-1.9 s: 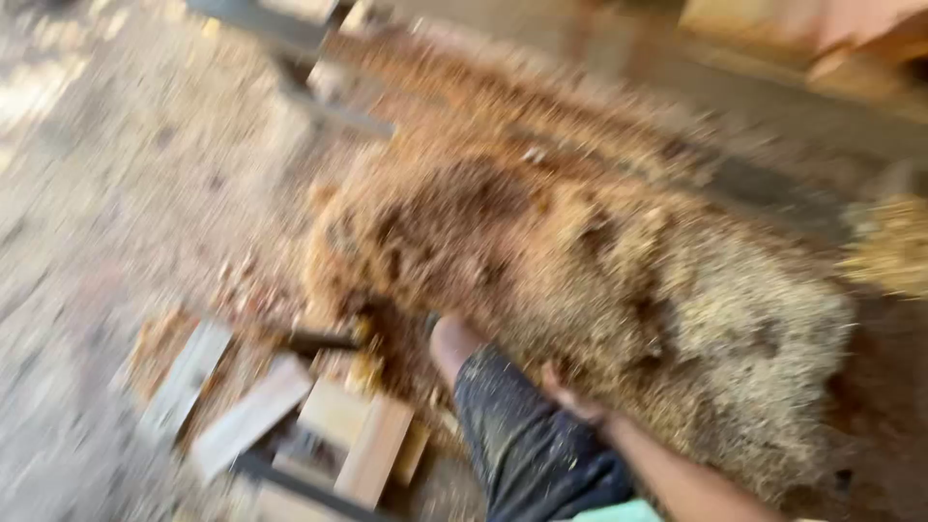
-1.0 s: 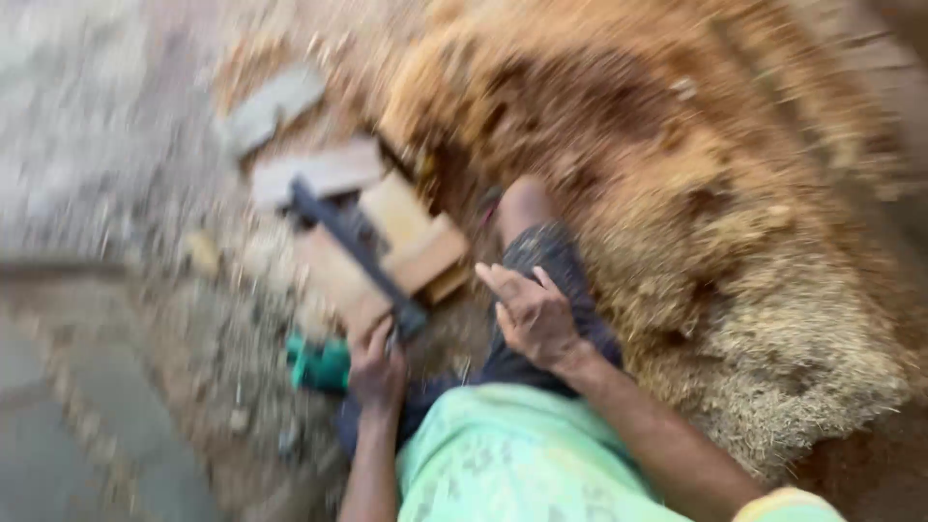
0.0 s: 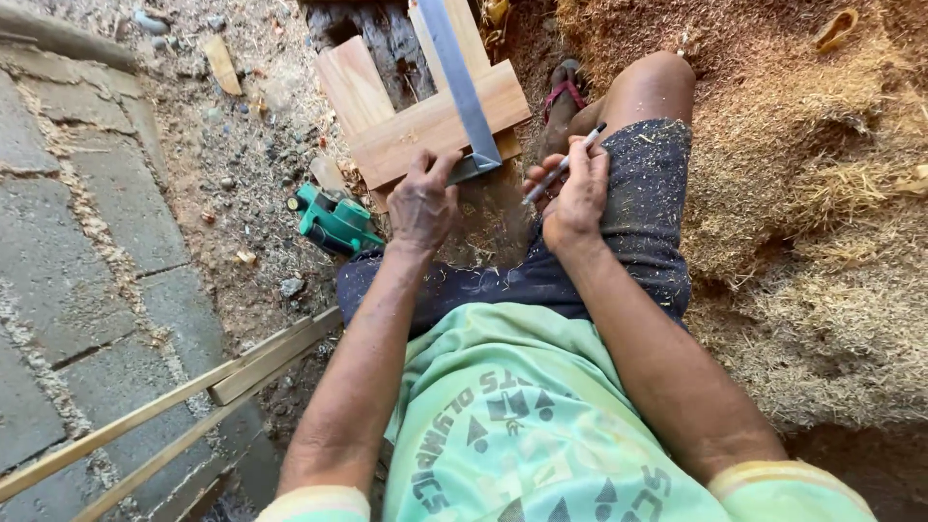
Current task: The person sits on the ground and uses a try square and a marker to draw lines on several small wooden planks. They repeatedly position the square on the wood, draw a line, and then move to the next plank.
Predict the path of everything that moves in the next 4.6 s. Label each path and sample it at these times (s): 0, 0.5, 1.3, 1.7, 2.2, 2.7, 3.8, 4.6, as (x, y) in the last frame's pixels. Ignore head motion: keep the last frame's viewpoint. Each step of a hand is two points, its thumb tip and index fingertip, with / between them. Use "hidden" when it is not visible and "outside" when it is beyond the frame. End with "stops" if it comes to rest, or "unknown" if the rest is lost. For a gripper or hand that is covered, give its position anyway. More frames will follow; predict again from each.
metal try square: (460, 80) (470, 106) (473, 121) (471, 124) (472, 124) (473, 123) (473, 124) (466, 109)
white marker pen with black cap: (564, 164) (571, 122) (556, 104) (547, 108) (547, 107) (548, 106) (536, 114) (525, 121)
small wooden plank: (438, 125) (447, 142) (456, 141) (455, 142) (456, 139) (454, 139) (449, 142) (445, 151)
left hand: (451, 185)/(456, 154) (460, 195)/(484, 144) (469, 203)/(481, 152) (465, 202)/(483, 154) (465, 200)/(482, 152) (465, 198)/(482, 151) (465, 199)/(490, 154) (464, 195)/(491, 154)
right hand: (571, 141)/(566, 141) (557, 134)/(566, 108) (535, 120)/(543, 104) (527, 126)/(536, 112) (526, 123)/(535, 110) (527, 123)/(535, 108) (511, 133)/(527, 116) (503, 136)/(516, 126)

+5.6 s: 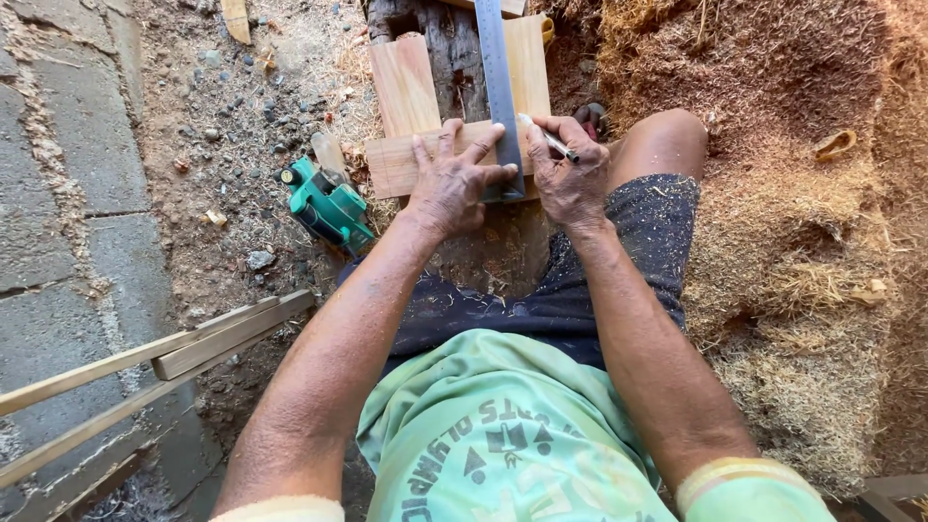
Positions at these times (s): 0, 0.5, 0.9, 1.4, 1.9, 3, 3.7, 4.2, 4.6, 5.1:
metal try square: (497, 90) (498, 90) (503, 96) (502, 99) (525, 112) (527, 120) (519, 107) (518, 104) (519, 102) (410, 188)
white marker pen with black cap: (551, 141) (551, 147) (573, 206) (617, 192) (620, 189) (620, 191) (583, 151) (566, 141) (581, 193) (618, 176)
small wooden plank: (457, 157) (457, 156) (463, 155) (471, 160) (470, 163) (471, 163) (459, 164) (460, 161) (463, 164) (472, 175)
left hand: (471, 210)/(512, 172) (471, 207)/(513, 173) (472, 206)/(515, 173) (473, 215)/(512, 179) (501, 216)/(537, 178) (496, 216)/(537, 181) (488, 213)/(530, 177) (488, 213)/(528, 178) (490, 216)/(528, 182) (428, 222)/(415, 212)
right hand: (535, 127)/(536, 116) (537, 137)/(535, 132) (553, 203)/(554, 200) (591, 185)/(589, 191) (601, 179)/(595, 183) (602, 182)/(596, 183) (567, 137)/(570, 126) (549, 129)/(551, 119) (569, 184)/(563, 186) (614, 159)/(589, 180)

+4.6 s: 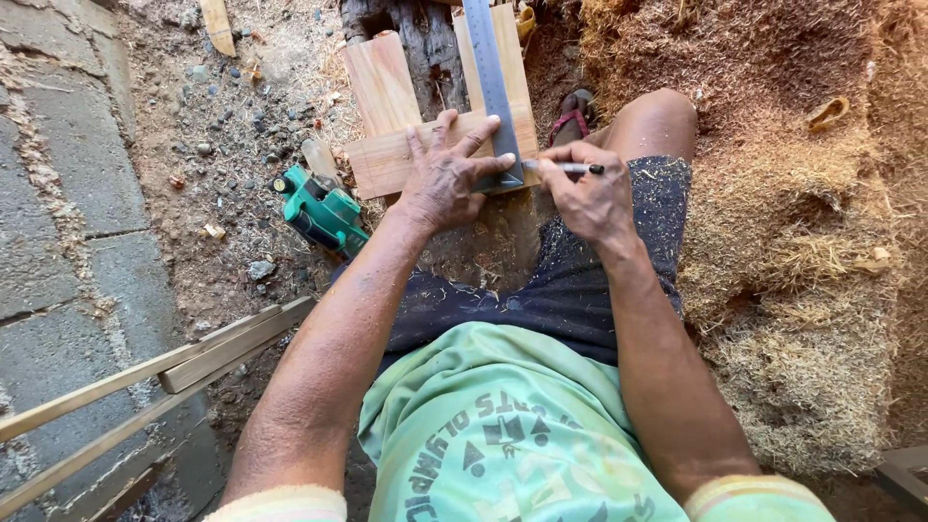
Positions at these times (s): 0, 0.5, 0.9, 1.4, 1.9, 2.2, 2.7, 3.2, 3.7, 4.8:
metal try square: (492, 81) (384, 181) (340, 174) (330, 129) (371, 116) (466, 84) (477, 67) (483, 79) (490, 88) (492, 90)
white marker pen with black cap: (563, 167) (600, 145) (569, 139) (593, 131) (594, 123) (588, 124) (583, 130) (587, 127) (588, 128) (586, 134)
small wooden plank: (442, 151) (446, 160) (461, 167) (454, 157) (462, 156) (454, 158) (454, 161) (453, 160) (458, 159) (461, 160)
left hand: (475, 201)/(510, 162) (407, 213)/(393, 204) (365, 188)/(351, 181) (375, 190)/(359, 200) (397, 203)/(382, 181) (456, 201)/(471, 170) (476, 191)/(505, 153) (478, 196)/(506, 155) (484, 196)/(511, 156) (486, 199)/(511, 158)
right hand: (549, 159)/(544, 162) (593, 128)/(570, 152) (555, 146)/(550, 127) (549, 142)/(551, 124) (563, 126)/(555, 117) (552, 131)/(550, 118) (547, 134)/(543, 121) stops

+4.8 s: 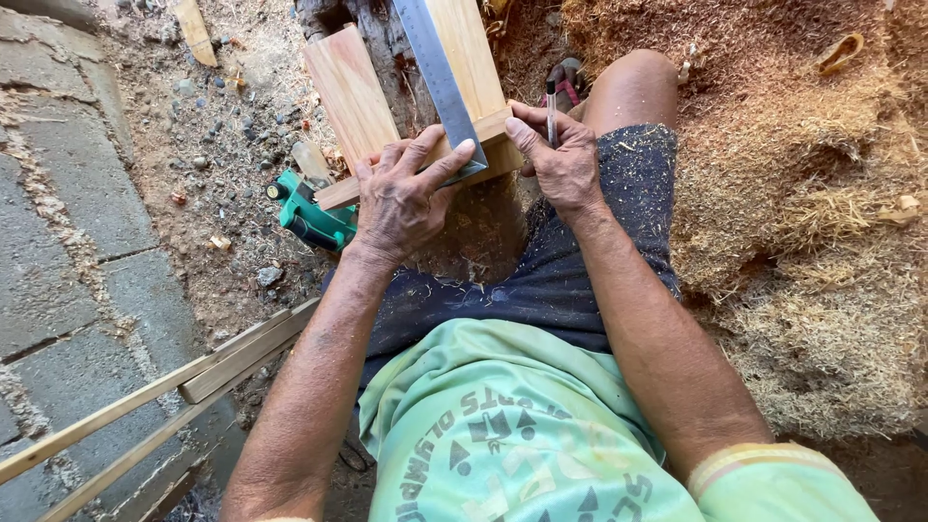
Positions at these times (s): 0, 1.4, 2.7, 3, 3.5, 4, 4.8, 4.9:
metal try square: (441, 80) (418, 30) (424, 24) (426, 28) (420, 29) (426, 32) stops
white marker pen with black cap: (551, 113) (579, 116) (575, 120) (522, 142) (511, 142) (558, 165) stops
left hand: (454, 194)/(471, 149) (453, 184)/(469, 140) (457, 180)/(473, 138) (448, 183)/(474, 137) (447, 185)/(472, 138) (451, 187)/(472, 140) (449, 182)/(478, 138) (449, 175)/(475, 137)
right hand: (512, 124)/(510, 107) (597, 86)/(548, 109) (576, 99)/(548, 114) (506, 125)/(504, 106) (491, 128)/(488, 109) (536, 152)/(534, 153) (544, 144)/(536, 161) (547, 145)/(541, 162)

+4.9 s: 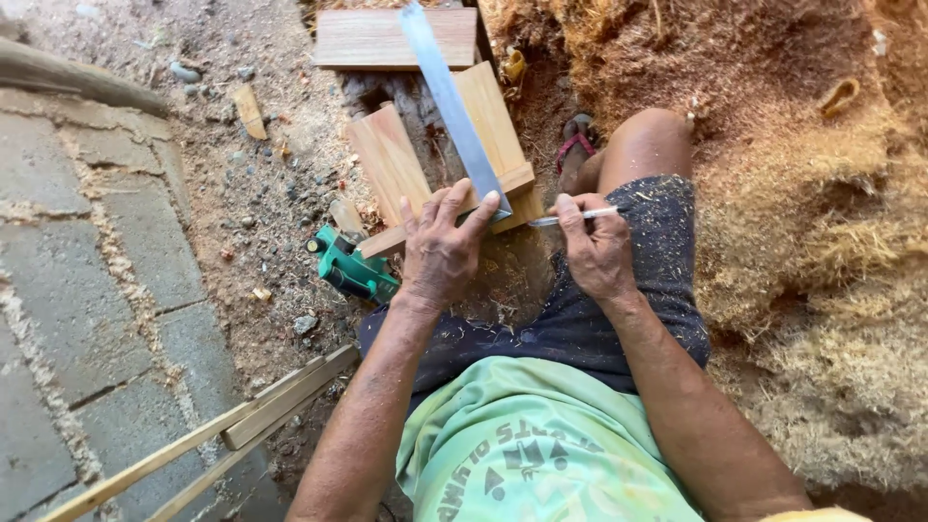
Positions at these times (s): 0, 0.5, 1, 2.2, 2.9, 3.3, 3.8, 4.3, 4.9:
metal try square: (454, 112) (319, 174) (315, 173) (328, 146) (321, 159) stops
white marker pen with black cap: (574, 216) (478, 223) (392, 284) hidden (375, 260) (377, 262) (371, 278) (366, 293) (319, 264)
small wooden plank: (447, 212) (425, 215) (361, 211) (384, 205) (378, 207) (378, 206) (377, 206) (381, 202) (386, 203)
left hand: (470, 232)/(494, 198) (316, 274)/(303, 262) (389, 274)/(384, 266) (391, 230)/(395, 223) (379, 232)/(387, 219) (376, 232)/(386, 219) (375, 233)/(385, 218) (346, 265)/(367, 253) (314, 250)/(309, 235)
right hand: (560, 204)/(555, 218) (452, 221)/(453, 202) (401, 297)/(366, 261) (401, 245)/(374, 213) (401, 243)/(351, 229) (401, 239)/(350, 229) (400, 241)/(350, 230) (404, 237)/(352, 223) (407, 234)/(352, 227)

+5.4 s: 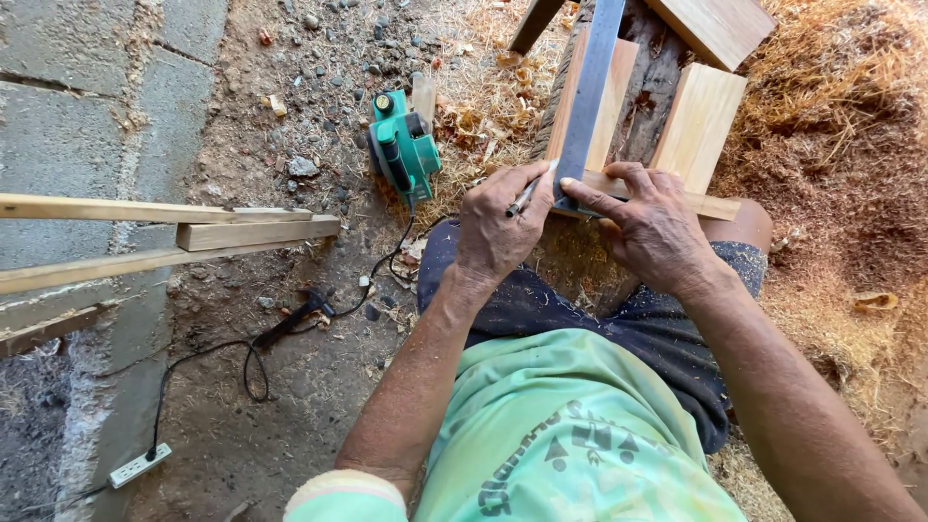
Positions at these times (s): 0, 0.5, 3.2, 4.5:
white marker pen with black cap: (528, 193) (484, 205) hidden hidden
small wooden plank: (638, 193) (634, 188) outside outside
left hand: (547, 178)/(548, 160) (493, 185)/(501, 198) unknown
right hand: (606, 230)/(565, 184) (606, 223)/(567, 183) outside outside

